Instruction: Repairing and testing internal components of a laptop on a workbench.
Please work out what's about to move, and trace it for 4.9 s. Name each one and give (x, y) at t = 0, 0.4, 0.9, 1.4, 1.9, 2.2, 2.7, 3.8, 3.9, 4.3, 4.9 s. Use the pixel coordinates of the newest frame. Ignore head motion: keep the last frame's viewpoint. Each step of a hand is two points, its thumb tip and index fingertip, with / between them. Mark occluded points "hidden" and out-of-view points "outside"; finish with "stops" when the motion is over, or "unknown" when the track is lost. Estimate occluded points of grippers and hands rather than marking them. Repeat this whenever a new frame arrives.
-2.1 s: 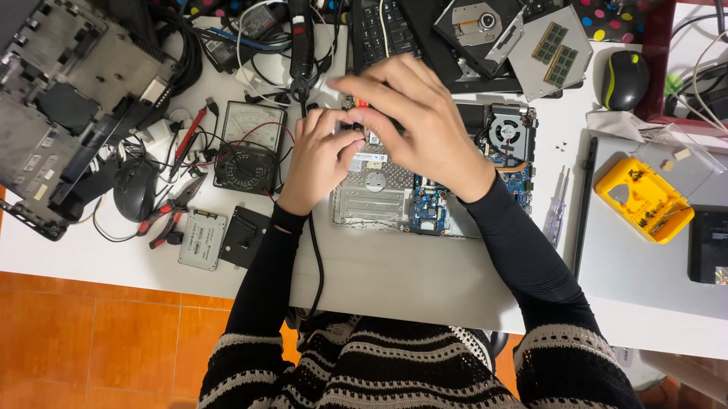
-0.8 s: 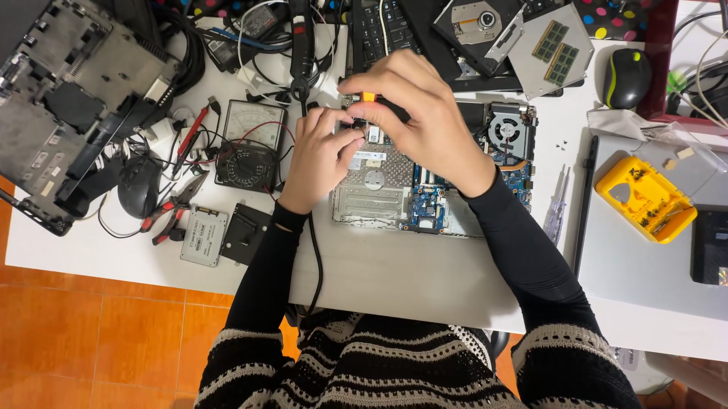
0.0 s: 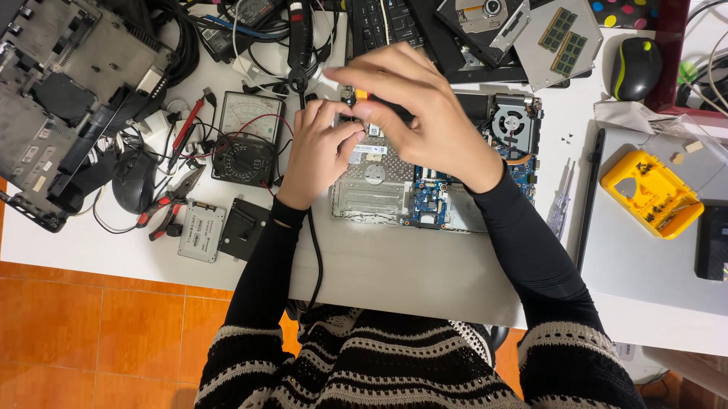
yellow and red screwdriver: (361, 98) (366, 99) (369, 97) (446, 47) (719, 85) outside outside outside outside (717, 131) (682, 131)
left hand: (362, 137)/(361, 128) (368, 146)/(361, 112) (368, 148)/(353, 97) (368, 143)/(363, 97) (383, 140)/(382, 84) (411, 155)/(405, 101) (455, 195)/(452, 117) (455, 179)/(460, 116) (454, 179)/(460, 115) (458, 176)/(468, 108) (459, 174)/(469, 106)
right hand: (353, 113)/(334, 77) (367, 104)/(347, 86) (378, 100)/(348, 74) (468, 31)/(458, 24) outside outside outside outside outside outside (718, 127)/outside

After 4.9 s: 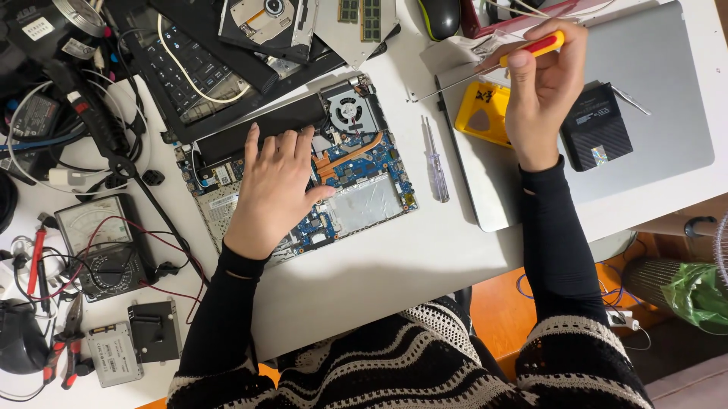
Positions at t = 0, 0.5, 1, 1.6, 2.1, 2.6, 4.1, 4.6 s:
yellow and red screwdriver: (493, 67) (493, 65) (496, 68) (473, 93) (465, 104) (465, 109) (322, 75) (324, 72)
left hand: (335, 193)/(306, 128) (334, 205)/(308, 122) (336, 206)/(310, 124) (370, 162)/(353, 137) (363, 157)/(354, 149) (360, 157)/(352, 149) (328, 181)/(314, 150) (339, 204)/(320, 157)
right hand: (515, 53)/(534, 42) (514, 50)/(534, 44) (518, 51)/(536, 39) (530, 66)/(521, 70) (518, 82)/(508, 83) (517, 93)/(513, 87) (323, 56)/(322, 1) (319, 56)/(313, 9)

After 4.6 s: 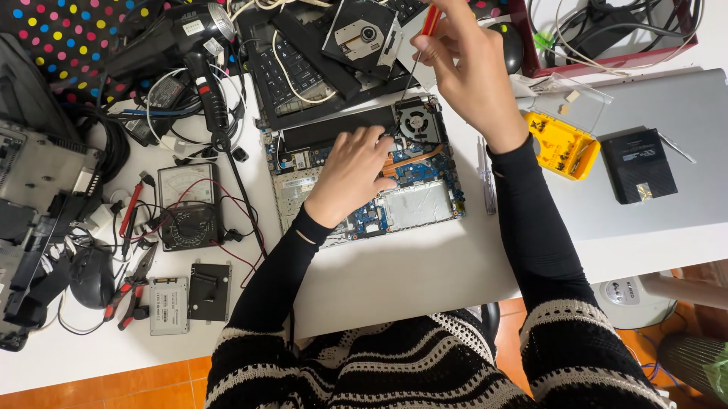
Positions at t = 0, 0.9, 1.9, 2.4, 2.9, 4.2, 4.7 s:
yellow and red screwdriver: (419, 52) (417, 52) (406, 55) (399, 59) (399, 58) (399, 60) (400, 64)
left hand: (393, 188)/(384, 144) (423, 176)/(408, 135) (415, 167)/(406, 135) (411, 167)/(404, 134) (410, 167)/(403, 134) (410, 170)/(403, 138) (414, 171)/(406, 137)
right hand: (416, 41)/outside (417, 43)/(418, 6) (393, 55)/(404, 12) (398, 51)/(392, 18) (395, 50)/(389, 24) (398, 55)/(385, 22) (404, 49)/(393, 21)

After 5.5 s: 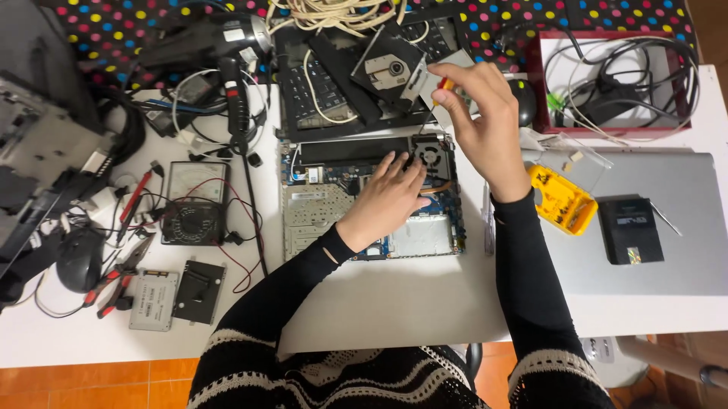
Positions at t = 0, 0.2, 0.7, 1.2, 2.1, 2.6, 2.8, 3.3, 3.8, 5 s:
yellow and red screwdriver: (438, 100) (438, 99) (430, 100) (428, 99) (429, 98) (429, 101) (428, 101) (496, 149) (558, 194) (497, 206)
left hand: (429, 202)/(420, 168) (428, 202)/(419, 172) (426, 202)/(418, 172) (425, 201)/(417, 170) (424, 199)/(418, 172) (418, 199)/(419, 173) (372, 158)/(375, 134) (384, 182)/(387, 158) (390, 190)/(393, 165) (393, 177)/(396, 164)
right hand: (433, 94)/(436, 70) (432, 95)/(433, 66) (427, 97)/(426, 68) (425, 97)/(426, 66) (429, 95)/(431, 57) (428, 97)/(432, 67) (433, 97)/(432, 72) (485, 70)/(500, 68) (535, 194)/(557, 200) (470, 216)/(470, 204)

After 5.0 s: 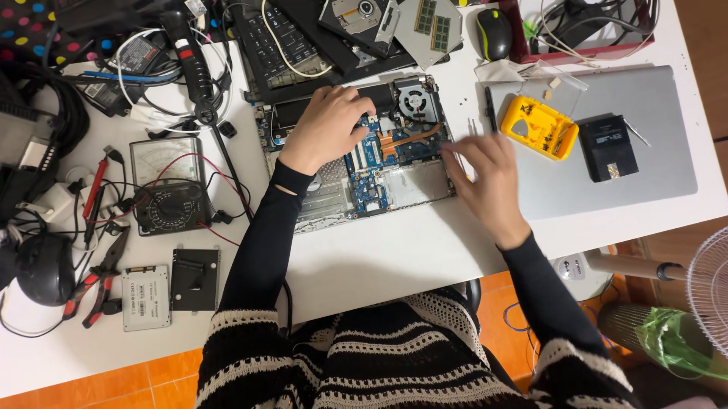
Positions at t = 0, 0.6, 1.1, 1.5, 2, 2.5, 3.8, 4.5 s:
right hand: (451, 156)/(450, 144) (384, 119)/(384, 111) (384, 119)/(383, 112) (384, 120)/(383, 112) (381, 120)/(382, 113) (382, 124)/(382, 114) stops

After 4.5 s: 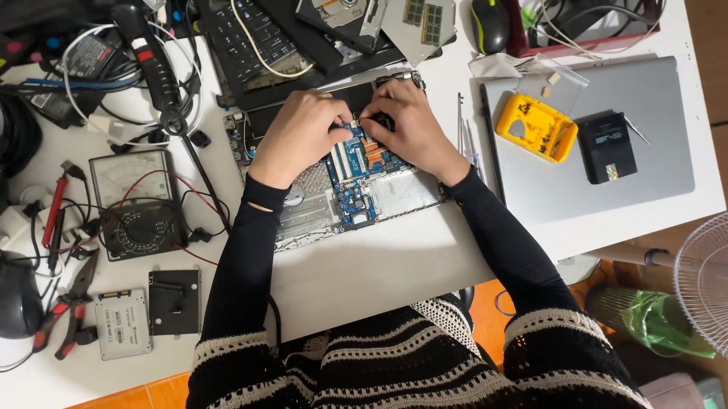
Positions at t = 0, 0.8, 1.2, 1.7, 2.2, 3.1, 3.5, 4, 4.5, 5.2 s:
left hand: (351, 133)/(347, 121) (346, 134)/(342, 122) (344, 135)/(341, 121) (349, 135)/(345, 120) (401, 129)/(408, 106) (441, 110)/(451, 98) (347, 117)/(346, 101) (371, 124)/(363, 115) (369, 127)/(364, 120) (374, 124)/(368, 109)
right hand: (366, 127)/(368, 116) (358, 126)/(360, 117) (356, 126)/(359, 118) (457, 171)/(468, 161) (458, 180)/(468, 179) (457, 190)/(466, 188) (446, 163)/(454, 150) (392, 120)/(389, 107) stops

